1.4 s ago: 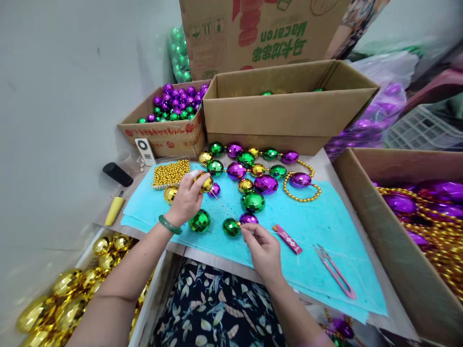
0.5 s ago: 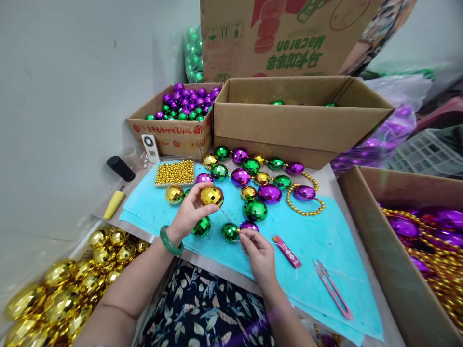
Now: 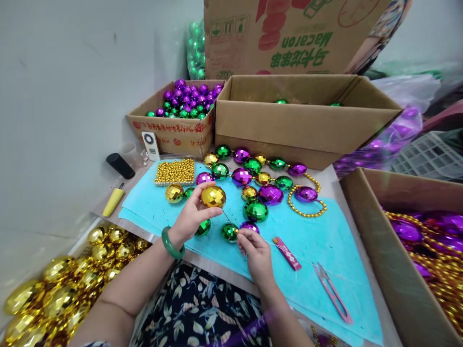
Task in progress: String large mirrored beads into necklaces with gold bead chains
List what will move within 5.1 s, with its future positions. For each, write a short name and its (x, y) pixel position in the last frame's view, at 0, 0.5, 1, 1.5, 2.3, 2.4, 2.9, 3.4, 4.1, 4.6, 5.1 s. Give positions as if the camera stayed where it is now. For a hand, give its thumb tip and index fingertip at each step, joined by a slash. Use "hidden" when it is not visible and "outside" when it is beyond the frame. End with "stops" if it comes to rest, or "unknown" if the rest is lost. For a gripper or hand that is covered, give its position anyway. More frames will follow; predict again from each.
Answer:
gold mirrored bead: (213, 198) (218, 200) (217, 201) (214, 200) (210, 198) (209, 199) (205, 197) (228, 218) (231, 214) (226, 214) (226, 216)
long beading needle: (231, 222) (233, 222) (232, 222) (230, 222) (229, 222) (229, 222) (226, 223) (227, 221) (226, 207) (215, 202) (216, 203)
left hand: (222, 211)/(215, 184) (226, 213)/(219, 185) (222, 212)/(218, 184) (219, 213)/(213, 186) (209, 204)/(207, 184) (208, 204)/(207, 185) (202, 196)/(204, 188) (224, 230)/(227, 198) (188, 169)/(190, 169) (198, 178)/(203, 177) (199, 181)/(200, 176)

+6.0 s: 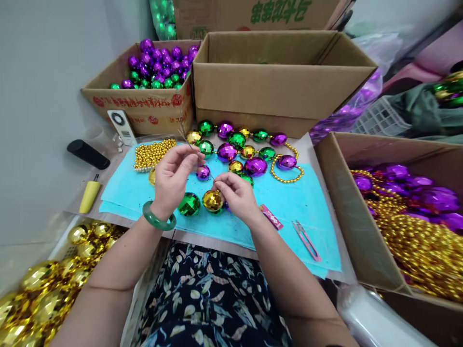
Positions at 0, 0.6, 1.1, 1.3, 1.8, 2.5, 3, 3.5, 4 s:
gold mirrored bead: (213, 200) (218, 177) (209, 182) stops
large purple mirrored bead: (189, 160) (189, 160) (189, 160) (189, 160) (195, 156) (181, 170) (175, 176) (175, 183) (193, 200)
long beading needle: (203, 166) (216, 99) (225, 193) (229, 170) (235, 193) (231, 206) (230, 211) (230, 211) (223, 215)
left hand: (197, 158)/(197, 151) (194, 198)/(191, 178) (205, 199)/(212, 196) (195, 186)/(205, 178) (200, 167)/(197, 148) (184, 186)/(182, 155) (178, 191)/(178, 161) (179, 202)/(172, 165) (191, 220)/(186, 181)
right hand: (217, 181)/(215, 183) (225, 155)/(223, 157) (230, 208)/(223, 207) (243, 206)/(238, 206) (248, 211)/(244, 212) (246, 221)/(242, 221) (247, 226)/(243, 226) (249, 227)/(245, 226) (239, 224)/(236, 224)

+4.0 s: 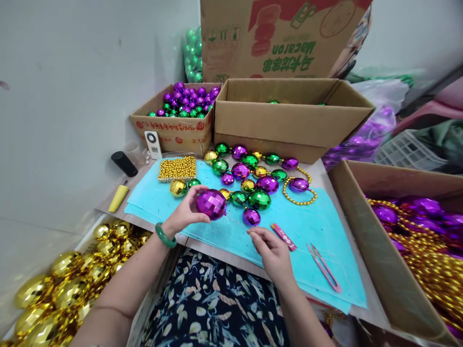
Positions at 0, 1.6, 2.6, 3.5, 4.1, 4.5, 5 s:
large purple mirrored bead: (211, 204) (230, 214) (226, 212) (231, 222) (226, 228) stops
large green mirrored bead: (199, 199) (199, 199) (199, 199) (200, 198) (201, 197) (192, 182) (192, 181)
long beading needle: (237, 223) (228, 211) (218, 203) (217, 192) (225, 194) (223, 215) (221, 212)
small gold spacer bead: hidden hidden (203, 183) (221, 205) (228, 224) (232, 238) (232, 238)
left hand: (210, 218)/(206, 188) (190, 167)/(187, 169) (202, 184)/(204, 178) (217, 185)/(217, 185) (209, 200)/(197, 191) (182, 174)/(196, 177) (180, 175)/(196, 177)
right hand: (251, 232)/(248, 233) (241, 225)/(243, 231) (239, 224)/(239, 227) (230, 213)/(226, 211) (234, 218)/(235, 221) (236, 231)/(235, 232) (236, 231)/(234, 233)

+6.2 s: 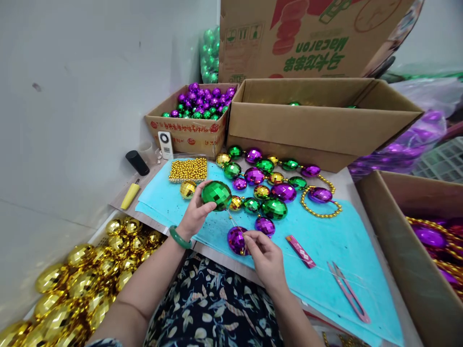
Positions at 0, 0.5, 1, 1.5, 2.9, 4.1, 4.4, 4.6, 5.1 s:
large green mirrored bead: (216, 196) (203, 190) (205, 196) (204, 197) (210, 195) (203, 192) (199, 211) (202, 208) (210, 204)
long beading needle: (234, 222) (229, 218) (221, 211) (217, 211) (218, 202) (304, 180) (229, 240) (229, 214) (226, 222)
left hand: (215, 203)/(211, 183) (194, 183)/(204, 184) (196, 190)/(211, 194) (195, 190)/(209, 194) (202, 182)/(204, 181) (213, 199)/(207, 185) (214, 230)/(207, 208) (217, 225)/(210, 205) (191, 188)/(200, 178)
right hand: (244, 235)/(242, 238) (239, 228)/(234, 227) (228, 217)/(222, 215) (225, 219)/(216, 215) (220, 204)/(219, 209) (291, 182)/(286, 185) (232, 253)/(230, 258) (235, 235)/(233, 238) (241, 233)/(238, 236)

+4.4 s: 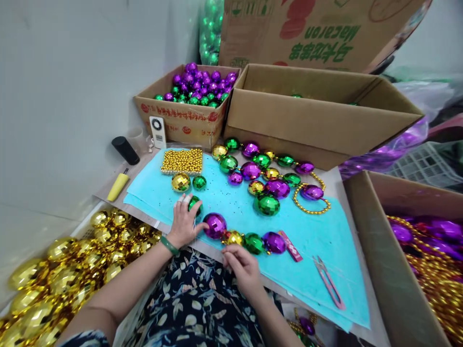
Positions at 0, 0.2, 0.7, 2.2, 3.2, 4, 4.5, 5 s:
large green mirrored bead: (193, 205) (196, 201) (207, 201) stops
large gold mirrored bead: (181, 183) (181, 183) (181, 183) (181, 183) (180, 177) (184, 191) stops
long beading needle: (224, 236) (224, 209) (221, 217) (224, 221) (229, 224) (221, 226) (222, 229) (224, 231)
small gold spacer bead: hidden hidden hidden (205, 191) (237, 238) (237, 243) (238, 248) (241, 248)
left hand: (208, 224)/(201, 202) (211, 220)/(204, 199) (185, 180)/(195, 170) (203, 191)/(206, 188) (189, 184)/(176, 173) (182, 202)/(181, 180) (184, 205)/(182, 180) (186, 206)/(184, 179)
right hand: (227, 249)/(225, 254) (229, 230)/(227, 233) (236, 229)/(232, 231) (243, 250)/(237, 250) (241, 245)/(236, 244) (243, 250)/(237, 250) (246, 254)/(239, 254) (249, 255)/(241, 254)

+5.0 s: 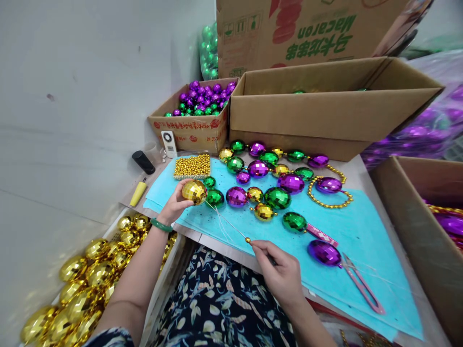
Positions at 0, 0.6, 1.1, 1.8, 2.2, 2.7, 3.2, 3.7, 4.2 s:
large gold mirrored bead: (194, 193) (216, 204) (220, 206) (239, 228) (252, 240) (232, 226) (219, 216) stops
long beading needle: (231, 225) (238, 227) (239, 229) (248, 212) (239, 209) (354, 209) (263, 221) (251, 212) (250, 212)
left hand: (193, 202)/(191, 181) (213, 210)/(210, 193) (219, 214)/(213, 193) (237, 206)/(244, 210) (245, 212)/(247, 196) (243, 233)/(251, 224) (202, 169)/(201, 166) (199, 170)/(203, 169) (226, 169)/(229, 169)
right hand: (255, 246)/(249, 246) (251, 239)/(247, 242) (251, 241)/(247, 243) (257, 232)/(258, 223) (260, 229)/(256, 229) (335, 242)/(332, 237) (269, 233)/(267, 235) (263, 235)/(258, 236) (266, 241)/(259, 237)

